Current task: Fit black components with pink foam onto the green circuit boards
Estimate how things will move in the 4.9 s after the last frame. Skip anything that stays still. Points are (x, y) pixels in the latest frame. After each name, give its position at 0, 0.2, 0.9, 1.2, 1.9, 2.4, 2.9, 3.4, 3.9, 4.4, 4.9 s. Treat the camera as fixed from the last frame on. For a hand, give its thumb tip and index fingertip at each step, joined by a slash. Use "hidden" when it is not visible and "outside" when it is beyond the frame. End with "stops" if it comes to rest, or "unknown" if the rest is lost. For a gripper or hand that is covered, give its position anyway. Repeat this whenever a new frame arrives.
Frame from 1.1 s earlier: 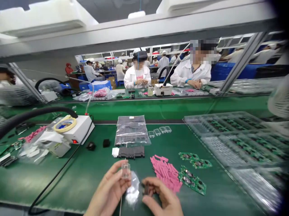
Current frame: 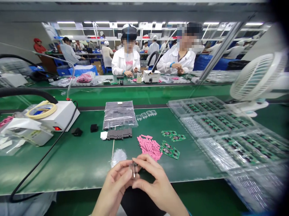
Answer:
clear plastic frame: (134, 171) (134, 170) (132, 168) (132, 166) (133, 168) (125, 168) (121, 166) (118, 166) (118, 170) (118, 170) (112, 174)
dark glass display panel: (135, 171) (134, 170) (132, 168) (132, 167) (133, 169) (125, 168) (121, 167) (118, 167) (118, 170) (118, 171) (112, 175)
pink foam strip: hidden hidden hidden (138, 157) (133, 161) (125, 161) (121, 159) (118, 160) (118, 163) (117, 163) (112, 167)
white backlight plate with black edges: hidden hidden hidden hidden hidden hidden (133, 133) (130, 148) (126, 166) (125, 166) (120, 172)
left hand: (132, 169)/(135, 163) (131, 166)/(133, 162) (130, 163)/(133, 160) (131, 163)/(134, 159) (132, 164)/(135, 160) (123, 164)/(127, 160) (119, 163)/(123, 157) (117, 164)/(122, 161) (118, 166)/(123, 160) (118, 168)/(120, 162) (112, 172)/(119, 168)
right hand: (133, 180)/(130, 163) (142, 164)/(140, 158) (152, 135)/(152, 140) (143, 153)/(144, 161) (137, 158)/(138, 166) (135, 146)/(133, 144) (133, 137)/(133, 129) (130, 154)/(128, 144) (127, 171)/(126, 174) (127, 168)/(127, 177) (130, 151)/(128, 158)

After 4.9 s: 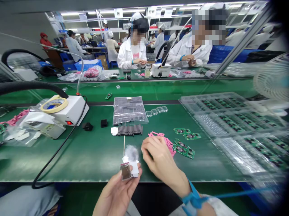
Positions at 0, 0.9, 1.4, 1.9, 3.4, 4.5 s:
clear plastic frame: (126, 172) (135, 166) (144, 173) (145, 172) hidden hidden
dark glass display panel: (126, 172) (135, 166) (144, 173) hidden hidden hidden
pink foam strip: (125, 164) (134, 159) (143, 163) (143, 162) hidden hidden
white backlight plate with black edges: (134, 169) (147, 163) (149, 175) (146, 170) (151, 162) hidden
green circuit board: (185, 152) (185, 152) (185, 152) (185, 152) (174, 156) (153, 169)
left hand: (126, 169)/(133, 166) (133, 165)/(143, 161) (144, 168)/(145, 163) (143, 169)/(143, 159) (149, 162)/(147, 152) (151, 170)/(144, 156)
right hand: (144, 149)/(141, 156) (151, 170)/(147, 158) (153, 180)/(147, 172) (159, 178)/(148, 177) (179, 157)/(182, 173) (162, 169)/(162, 187)

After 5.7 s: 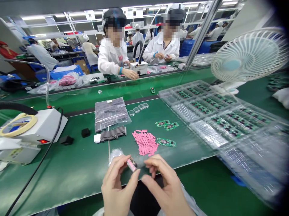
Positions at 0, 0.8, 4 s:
clear plastic frame: (131, 164) (143, 166) hidden
pink foam strip: (131, 165) (145, 165) hidden
green circuit board: (133, 163) (140, 167) (133, 84)
left hand: (138, 166)/(130, 158) (139, 168)/(140, 168) (156, 103)/(153, 101)
right hand: (142, 172)/(141, 165) (146, 165)/(143, 166) unknown

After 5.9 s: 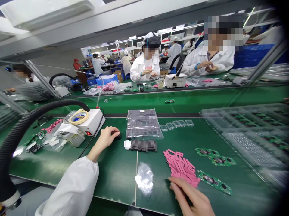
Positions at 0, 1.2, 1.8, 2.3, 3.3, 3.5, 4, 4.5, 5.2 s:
dark glass display panel: hidden (145, 179) (149, 177) (149, 177) (145, 181) (150, 185) (155, 189) (156, 190) (154, 185)
left hand: (120, 132)/(118, 133) (147, 182)/(147, 172) (147, 183)/(148, 173) (145, 183)/(148, 173) (145, 184)/(136, 170) (149, 187)/(140, 174) (149, 183)/(149, 182) (151, 183)/(148, 183) (147, 179)/(147, 186)
right hand: (174, 187)/(168, 182) (151, 181)/(149, 189) (152, 183)/(148, 188) (151, 182)/(148, 188) (150, 191)/(144, 180) (149, 193)/(145, 180) (151, 195)/(150, 181) (153, 199)/(151, 182) (152, 191)/(150, 181)

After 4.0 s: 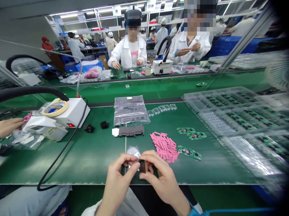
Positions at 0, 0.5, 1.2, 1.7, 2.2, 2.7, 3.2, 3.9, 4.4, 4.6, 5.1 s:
dark glass display panel: (142, 166) (144, 167) (142, 163) (151, 160) (151, 161) (167, 159) (158, 157) (153, 165) stops
clear protective film: (137, 160) (138, 160) (137, 157) (134, 152) hidden hidden hidden hidden hidden hidden hidden
clear plastic frame: (150, 113) (150, 113) (150, 113) (150, 113) (150, 113) (150, 136) (143, 154) (147, 163) (149, 163) (147, 163) (149, 166)
left hand: (137, 162)/(137, 162) (139, 162)/(137, 163) (135, 159)/(136, 165) (135, 149)/(135, 152) (158, 114)/(156, 111) (159, 130)/(162, 130) (153, 142)/(155, 150) (155, 163)/(156, 154) (152, 160)/(155, 156) (153, 161)/(155, 155) (153, 162)/(156, 157)
right hand: (139, 172)/(138, 160) (141, 175)/(139, 161) (140, 168)/(139, 161) (149, 164)/(149, 156) (148, 166)/(149, 156) (162, 163)/(165, 153) (152, 161)/(152, 150) (150, 169)/(146, 157) (175, 154)/(172, 153) (182, 143)/(180, 147) (178, 141)/(177, 147)

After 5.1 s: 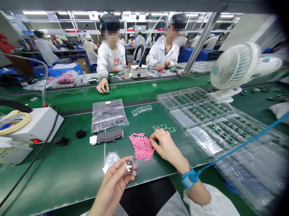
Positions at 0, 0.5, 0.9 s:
pink foam strip: hidden (132, 158) (126, 160)
right hand: (152, 138)/(152, 144) (137, 157)/(138, 165) (131, 158)/(131, 165)

